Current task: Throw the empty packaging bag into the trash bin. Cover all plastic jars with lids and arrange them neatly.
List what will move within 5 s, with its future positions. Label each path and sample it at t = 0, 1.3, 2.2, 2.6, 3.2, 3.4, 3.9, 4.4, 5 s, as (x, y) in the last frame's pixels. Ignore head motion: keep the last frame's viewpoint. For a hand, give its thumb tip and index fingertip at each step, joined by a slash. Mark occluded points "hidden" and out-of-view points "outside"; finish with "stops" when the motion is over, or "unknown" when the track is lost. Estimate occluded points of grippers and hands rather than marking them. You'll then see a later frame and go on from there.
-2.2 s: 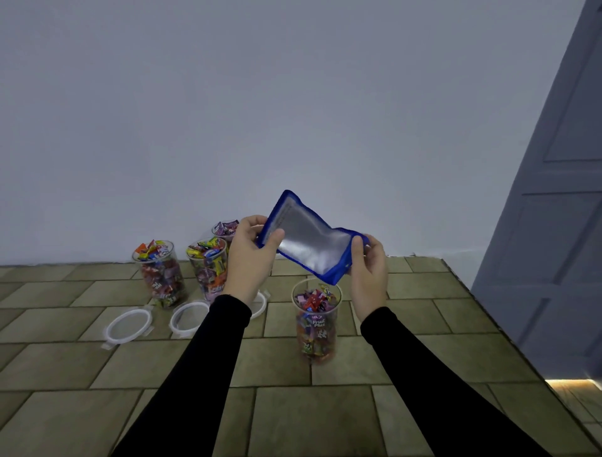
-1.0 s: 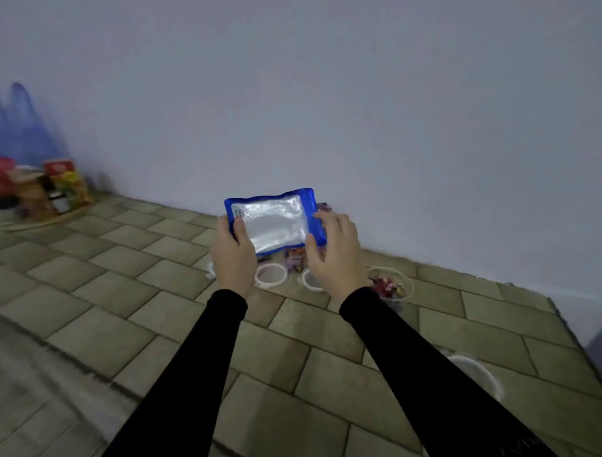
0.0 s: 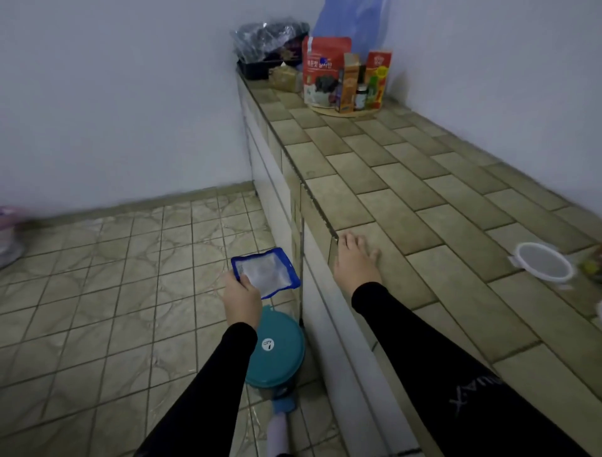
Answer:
blue-edged clear packaging bag: (266, 273) (268, 360) hidden hidden hidden hidden hidden hidden hidden
left hand: (240, 274)/(245, 278) (269, 358)/(259, 367) (278, 270)/(279, 263) (356, 177)/(366, 170) outside unknown
right hand: (340, 258)/(343, 232) (342, 255)/(343, 229) (336, 254)/(338, 241) (401, 200)/(406, 179) outside unknown

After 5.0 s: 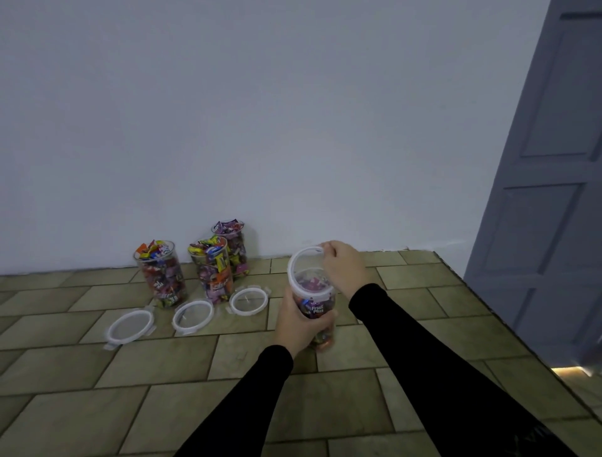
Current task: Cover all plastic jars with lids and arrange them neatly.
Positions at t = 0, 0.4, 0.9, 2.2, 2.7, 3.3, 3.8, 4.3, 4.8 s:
clear jar with yellow-topped candies: (214, 269) (214, 269) (214, 269) (214, 269) (214, 269) (214, 269) (214, 269) (222, 271) (225, 275)
left hand: (335, 315)/(307, 284) (334, 317)/(307, 282) (333, 317)/(307, 282) (308, 271)/(307, 267) (309, 297)/(300, 265) (310, 299)/(298, 264) (222, 306)/(223, 303) (173, 323)/(181, 323) (176, 316)/(178, 314)
right hand: (327, 242)/(318, 251) (325, 254)/(328, 276) (300, 261)/(307, 258) (319, 267)/(329, 279) (319, 290)/(325, 271) (320, 280)/(322, 258) (223, 266)/(228, 252) (191, 270)/(222, 248) (188, 273)/(217, 254)

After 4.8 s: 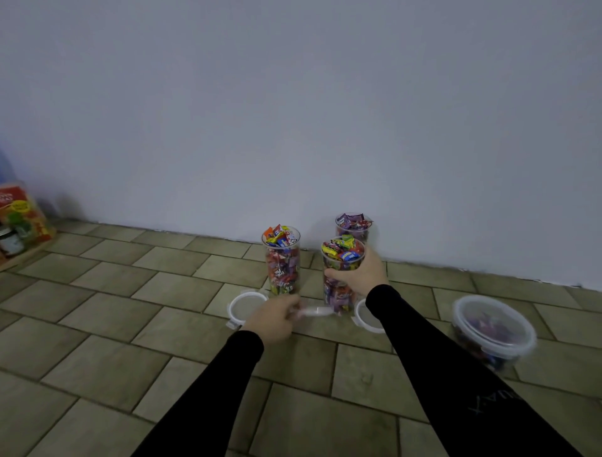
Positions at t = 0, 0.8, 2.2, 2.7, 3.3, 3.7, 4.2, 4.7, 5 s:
clear jar with yellow-topped candies: (341, 273) (348, 320) (352, 320) (349, 321) (349, 317) (347, 316) (348, 313) (346, 300) (346, 300)
round white-rimmed plastic lid: (313, 311) (352, 286) (357, 287) (351, 287) (353, 284) (352, 283) (351, 280) (346, 277) (346, 277)
left hand: (298, 313)/(300, 310) (369, 255)/(350, 262) (374, 269)/(380, 262) (373, 275)/(347, 257) (375, 272)/(346, 258) (370, 292)/(348, 257) (364, 305)/(344, 259) (310, 275)/(311, 264) (245, 311)/(259, 301)
right hand: (320, 272)/(343, 252) (325, 312)/(347, 284) (337, 323)/(359, 283) (339, 331)/(359, 284) (341, 325)/(371, 271) (340, 323)/(368, 269) (342, 322)/(353, 283) (327, 275)/(331, 243) (273, 270)/(282, 245)

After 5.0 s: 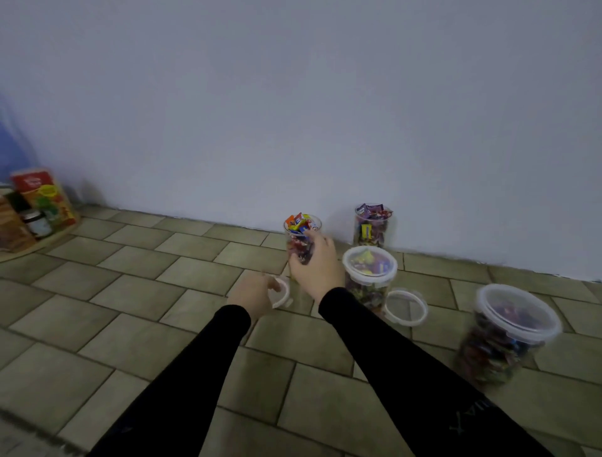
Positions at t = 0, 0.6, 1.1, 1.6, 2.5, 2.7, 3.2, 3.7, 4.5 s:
clear jar with orange-topped candies: (303, 245) (298, 249) (305, 269) (299, 286) (300, 286) (300, 287) (298, 291) (298, 290) (287, 278)
round white-rimmed plastic lid: (274, 292) (266, 289) (263, 254) (302, 256) (305, 257) (304, 258) (301, 261) (302, 259) (291, 254)
left hand: (265, 295)/(278, 286) (258, 298)/(264, 294) (255, 226)/(262, 230) (307, 233)/(296, 230) (311, 237)/(296, 235) (309, 239)/(296, 241) (316, 250)/(323, 255) (323, 276)/(330, 245) (344, 218)/(344, 212)
right hand: (294, 255)/(304, 232) (282, 248)/(313, 231) (289, 273)/(318, 249) (276, 287)/(305, 255) (279, 288)/(305, 252) (280, 290)/(305, 254) (283, 296)/(310, 260) (279, 294)/(304, 265) (367, 233)/(359, 230)

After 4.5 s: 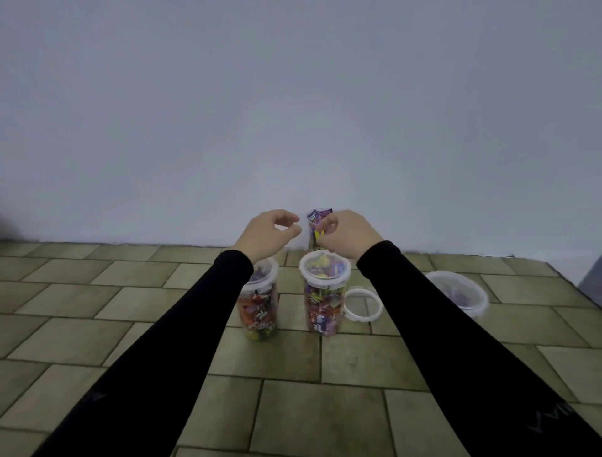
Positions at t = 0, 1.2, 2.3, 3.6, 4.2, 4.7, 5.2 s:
clear jar with purple-topped candies: (320, 232) (333, 239) (335, 243) stops
round white-rimmed plastic lid: (362, 304) (367, 248) (338, 220) (341, 225) stops
left hand: (300, 225)/(300, 220) (342, 238)/(321, 217) (348, 251)/(342, 241) (347, 251)/(347, 233) (348, 254)/(338, 238) (349, 254)/(339, 235) (345, 261)/(327, 245)
right hand: (323, 238)/(316, 236) (375, 229)/(379, 225) (331, 231)/(335, 222) (330, 238)/(330, 227) (345, 224)/(361, 228) (346, 245)/(344, 223) (322, 230)/(342, 226)

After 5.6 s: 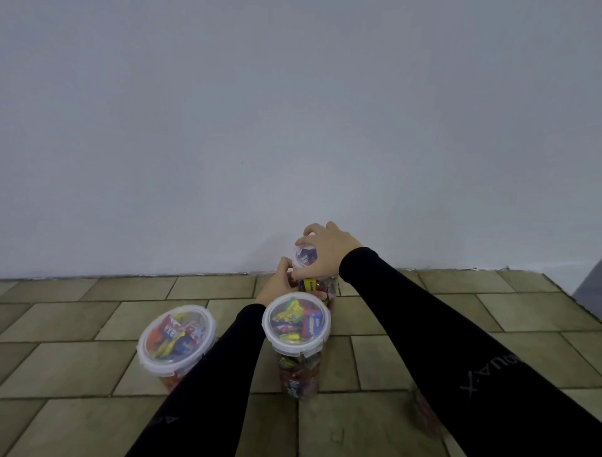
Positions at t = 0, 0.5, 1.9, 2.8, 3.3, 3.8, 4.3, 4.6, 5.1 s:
clear jar of mixed candies: (428, 405) (428, 405) (428, 405) (428, 405) (428, 405) (404, 403) (428, 363) (449, 330) (449, 274)
clear jar with yellow-topped candies: (298, 353) (298, 353) (302, 272) (299, 262) stops
clear jar with orange-topped candies: (182, 365) (182, 365) (182, 365) (182, 365) (182, 365) (284, 372) (355, 343) (381, 318) (393, 272)
clear jar with purple-topped candies: (314, 279) (318, 281) (338, 268) (340, 258) stops
round white-rimmed plastic lid: (472, 347) (472, 347) (472, 347) (472, 347) (472, 347) (404, 337) (424, 308) (444, 285) (445, 244)
round white-rimmed plastic lid: (296, 321) (296, 321) (301, 243) (298, 234) stops
round white-rimmed plastic lid: (176, 338) (176, 338) (176, 338) (176, 338) (176, 338) (283, 337) (358, 314) (387, 288) (399, 243)
round white-rimmed plastic lid: (314, 254) (317, 257) (340, 239) (341, 232) stops
left hand: (322, 301)/(296, 277) (301, 288)/(300, 280) (324, 247)/(301, 229) (302, 285)/(287, 273) (222, 358)/(194, 306) (305, 367)/(301, 336) (351, 351)/(369, 312) (385, 315)/(394, 288) (397, 265)/(400, 249)
right hand: (290, 269)/(295, 241) (291, 270)/(306, 235) (346, 247)/(349, 232) (331, 285)/(348, 278) (398, 354)/(404, 303) (371, 352)/(362, 299) (411, 327)/(415, 286) (442, 293)/(436, 265) (444, 253)/(440, 231)

